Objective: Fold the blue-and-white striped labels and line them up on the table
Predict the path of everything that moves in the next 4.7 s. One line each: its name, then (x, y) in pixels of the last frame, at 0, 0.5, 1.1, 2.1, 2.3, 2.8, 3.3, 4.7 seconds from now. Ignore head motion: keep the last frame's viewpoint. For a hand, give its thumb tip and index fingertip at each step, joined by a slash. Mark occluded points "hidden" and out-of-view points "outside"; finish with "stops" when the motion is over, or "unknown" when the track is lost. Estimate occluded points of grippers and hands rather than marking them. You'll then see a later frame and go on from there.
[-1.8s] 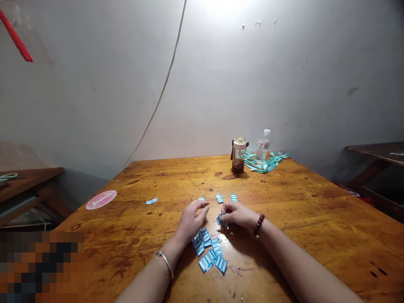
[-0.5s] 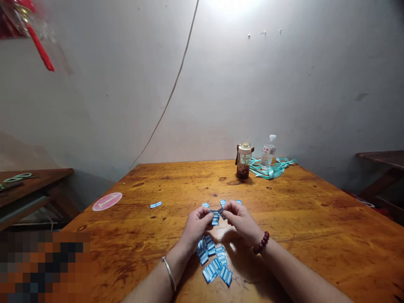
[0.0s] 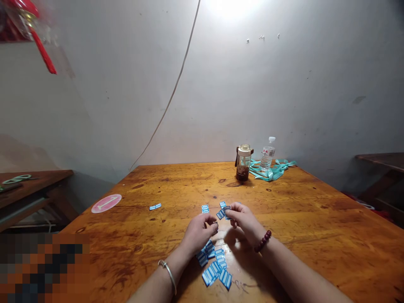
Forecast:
blue-and-white striped label: (223, 212) (216, 214) (218, 221) (216, 215) (209, 209) (204, 207) stops
blue-and-white striped label: (214, 225) (213, 228) (213, 228) (213, 228) (213, 228) (211, 225) (221, 233) hidden
blue-and-white striped label: (225, 279) (225, 279) (225, 279) (225, 279) (225, 279) (225, 279) (225, 279) (221, 249)
left hand: (217, 225)/(217, 224) (212, 212)/(212, 216) (218, 218)/(218, 226) (217, 215)/(216, 219) (207, 208)/(209, 211) (203, 206)/(203, 207) (200, 205)/(201, 206) (203, 206)/(203, 209)
right hand: (226, 211)/(229, 214) (219, 218)/(224, 220) (220, 223)/(221, 224) (218, 217)/(223, 222) (220, 215)/(223, 222) (216, 226)/(218, 227) (227, 237)/(224, 234) (225, 256)/(219, 246)

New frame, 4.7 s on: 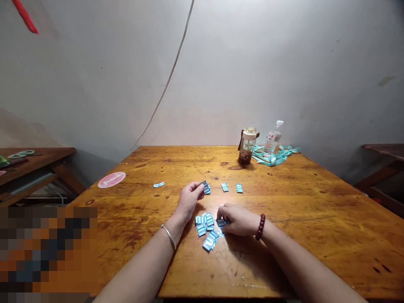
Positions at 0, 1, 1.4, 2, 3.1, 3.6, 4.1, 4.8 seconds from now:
blue-and-white striped label: (205, 184) (219, 196) (218, 192) (216, 193) (218, 193) (219, 194) (220, 199) (220, 201)
blue-and-white striped label: (221, 223) (233, 221) stops
left hand: (205, 185)/(205, 188) (221, 199)/(218, 201) (218, 195)/(216, 195) (218, 194)/(216, 194) (219, 195)/(217, 196) (218, 195)/(217, 196) (221, 196)/(218, 201) (219, 197)/(226, 201)
right hand: (224, 228)/(219, 220) (224, 195)/(224, 200) (227, 190)/(226, 188) (221, 197)/(226, 201) (226, 193)/(225, 193) (223, 194)/(225, 196) stops

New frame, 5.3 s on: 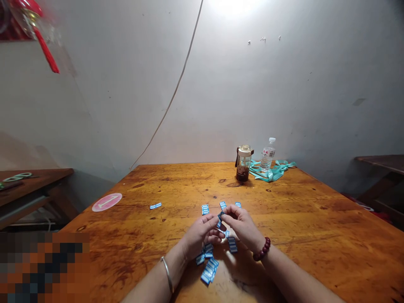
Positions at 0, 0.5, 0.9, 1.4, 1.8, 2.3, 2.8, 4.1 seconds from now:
blue-and-white striped label: (220, 218) (217, 216) (215, 221) (220, 215) (218, 215) (218, 216) (217, 215) (246, 225)
left hand: (218, 218)/(223, 222) (219, 216)/(218, 224) (214, 211)/(219, 223) (217, 214)/(219, 221) (218, 215)/(219, 222) (218, 216)/(218, 222) (219, 216)/(220, 222) (214, 213)/(216, 215)
right hand: (222, 215)/(224, 220) (223, 216)/(220, 214) (223, 219)/(217, 221) (224, 215)/(224, 220) (222, 213)/(221, 218) (225, 218)/(216, 212) (223, 215)/(217, 210) (250, 220)/(248, 221)

